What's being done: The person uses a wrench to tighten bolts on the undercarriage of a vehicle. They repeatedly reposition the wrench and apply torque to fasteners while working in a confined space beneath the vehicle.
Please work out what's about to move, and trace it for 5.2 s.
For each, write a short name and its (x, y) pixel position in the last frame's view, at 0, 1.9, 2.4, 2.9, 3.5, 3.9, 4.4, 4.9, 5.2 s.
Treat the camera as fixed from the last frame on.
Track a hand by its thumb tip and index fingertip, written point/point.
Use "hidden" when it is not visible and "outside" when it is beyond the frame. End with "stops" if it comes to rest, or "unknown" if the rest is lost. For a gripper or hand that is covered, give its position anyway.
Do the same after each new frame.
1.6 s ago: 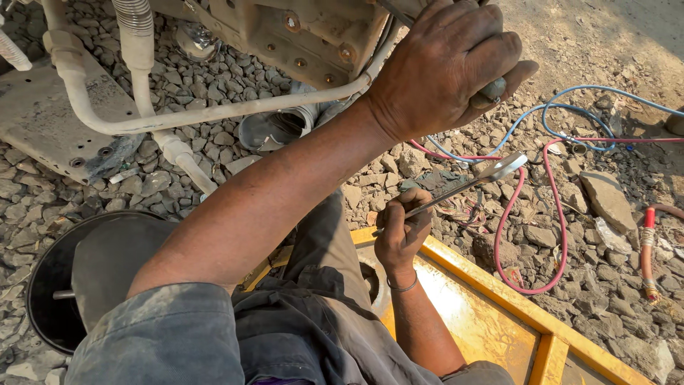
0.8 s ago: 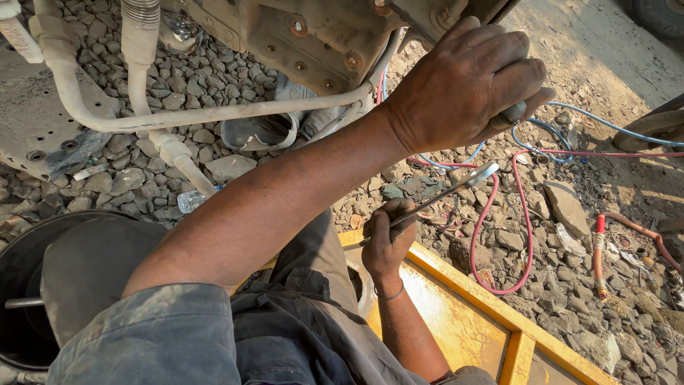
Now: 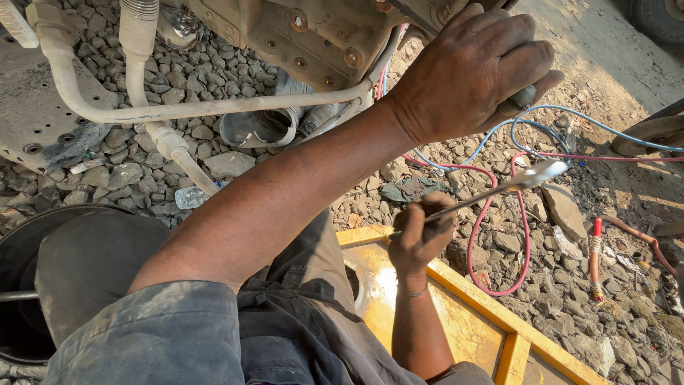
steel open-end wrench: (483, 196) (493, 113) (526, 179) (515, 181) (536, 185) (620, 293) (516, 171) (400, 95) (390, 66)
green-handled screwdriver: (515, 91) (492, 70) (499, 100) (504, 100) (508, 83) (524, 76) (458, 121) (318, 92) (301, 56)
left hand: (546, 86)/(541, 57) (511, 43)/(508, 26) (520, 90)/(522, 67) (528, 83)/(533, 60) (554, 63)/(530, 46) (561, 59)/(537, 35) (472, 115)/(471, 103) (329, 105)/(312, 80) (325, 70)/(302, 72)
right hand: (425, 206)/(430, 205) (441, 163)/(445, 161) (446, 186)/(456, 186) (442, 193)/(451, 192) (457, 195)/(467, 194) (623, 237)/(618, 246) (438, 185)/(444, 186) (392, 131)/(383, 127) (387, 96)/(391, 98)

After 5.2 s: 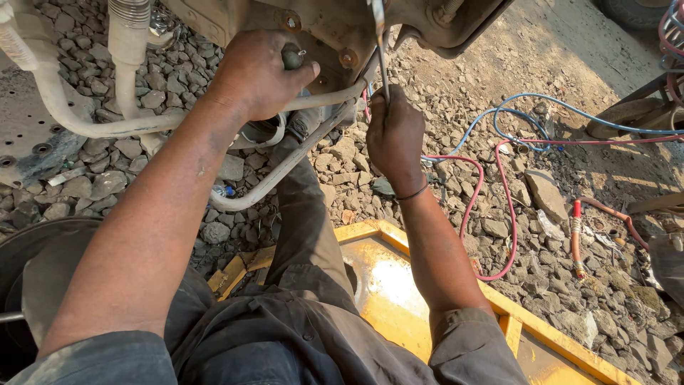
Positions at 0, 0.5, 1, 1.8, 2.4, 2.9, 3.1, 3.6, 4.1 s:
steel open-end wrench: (383, 64) (374, 94) (418, 70) (405, 59) (427, 64) (406, 52) (408, 57) (430, 80) (410, 55)
green-handled screwdriver: (291, 56) (291, 58) (292, 60) (288, 58) (336, 56) (355, 62) stops
left hand: (316, 69)/(291, 73) (312, 71)/(290, 74) (313, 72)/(292, 71) (310, 71)/(287, 70) (350, 62)/(353, 0) (365, 71)/outside (365, 72)/(364, 0) (359, 71)/outside (352, 63)/(368, 0)
right hand: (381, 95)/(384, 97) (378, 102)/(379, 96) (393, 103)/(382, 96) (387, 84)/(379, 87) (400, 83)/(392, 84) (393, 82)/(391, 73) (391, 83)/(395, 73) (402, 83)/(401, 77) (389, 79)/(388, 76)

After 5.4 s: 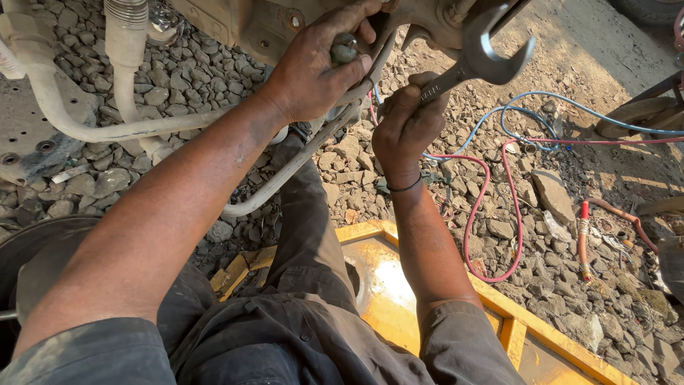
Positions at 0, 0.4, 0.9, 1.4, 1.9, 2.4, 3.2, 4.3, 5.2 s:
steel open-end wrench: (447, 80) (420, 60) (460, 66) (404, 42) (410, 47) (462, 69) (409, 44) (408, 40) (408, 36)
right hand: (411, 79)/(408, 76) (393, 74)/(401, 66) (422, 69)/(418, 65) (389, 72)/(398, 60) (396, 69)/(402, 62) (425, 67)/(422, 65) (397, 67)/(401, 60) (409, 66)/(418, 52) (411, 61)/(422, 45)

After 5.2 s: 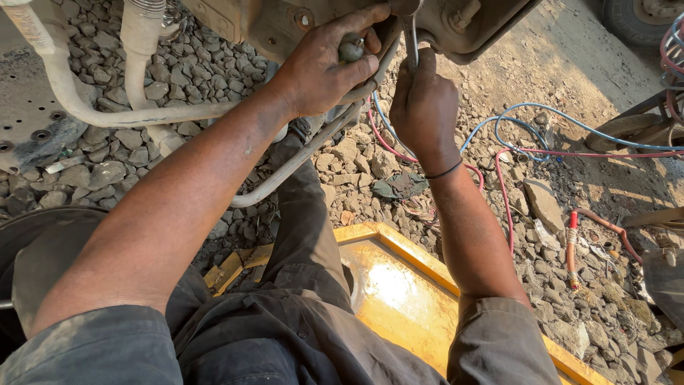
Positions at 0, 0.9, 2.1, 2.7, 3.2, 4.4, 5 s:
steel open-end wrench: (411, 41) (409, 44) (414, 36) (425, 34) (418, 35) (476, 30) (449, 26)
green-handled screwdriver: (351, 48) (351, 49) (353, 48) (354, 49) (353, 49) (380, 54) (373, 52)
left hand: (374, 61)/(389, 6) (374, 61)/(387, 7) (374, 65)/(387, 12) (375, 63)/(388, 8) (377, 61)/(390, 7) (399, 53)/(394, 17) (398, 57)/(391, 43)
right hand: (413, 64)/(425, 50) (414, 70)/(432, 51) (417, 66)/(438, 37) (422, 69)/(436, 41) (427, 63)/(447, 38) (461, 58)/(464, 30) (440, 51)/(444, 45)

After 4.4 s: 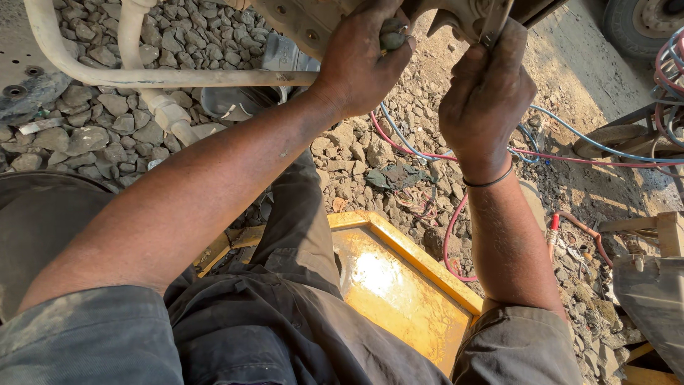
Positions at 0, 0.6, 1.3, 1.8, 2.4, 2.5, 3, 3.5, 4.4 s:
steel open-end wrench: (496, 19) (468, 13) (507, 14) (489, 15) (461, 13) (516, 14) (513, 5) (478, 0) (496, 1)
green-handled screwdriver: (392, 36) (386, 33) (422, 59) (339, 53) (338, 53) (339, 54) (340, 55) (343, 55) (347, 53)
left hand: (412, 37)/outside (411, 41)/(406, 25) (438, 68)/(455, 17) (345, 57)/(338, 44) (342, 66)/(322, 60) (344, 67)/(324, 61) (345, 68)/(326, 60) stops
right hand: (476, 49)/(484, 19) (456, 39)/(460, 33) (483, 35)/(488, 22) (477, 38)/outside (455, 41)/(460, 38) (492, 37)/(501, 17) (490, 26)/outside (486, 24)/(491, 2) (491, 10)/outside

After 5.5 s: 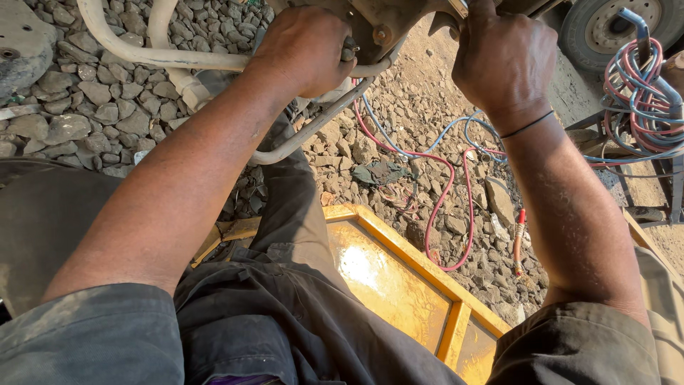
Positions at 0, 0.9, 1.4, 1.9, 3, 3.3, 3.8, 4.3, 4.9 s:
steel open-end wrench: (458, 7) (507, 5) (468, 5) (487, 2) (458, 7) (477, 4) outside outside hidden
right hand: (482, 20)/(485, 0) (499, 15)/outside (487, 25)/(488, 1) (482, 13)/outside (489, 28)/outside (494, 16)/outside (498, 7)/outside (498, 12)/outside (507, 8)/(504, 5)

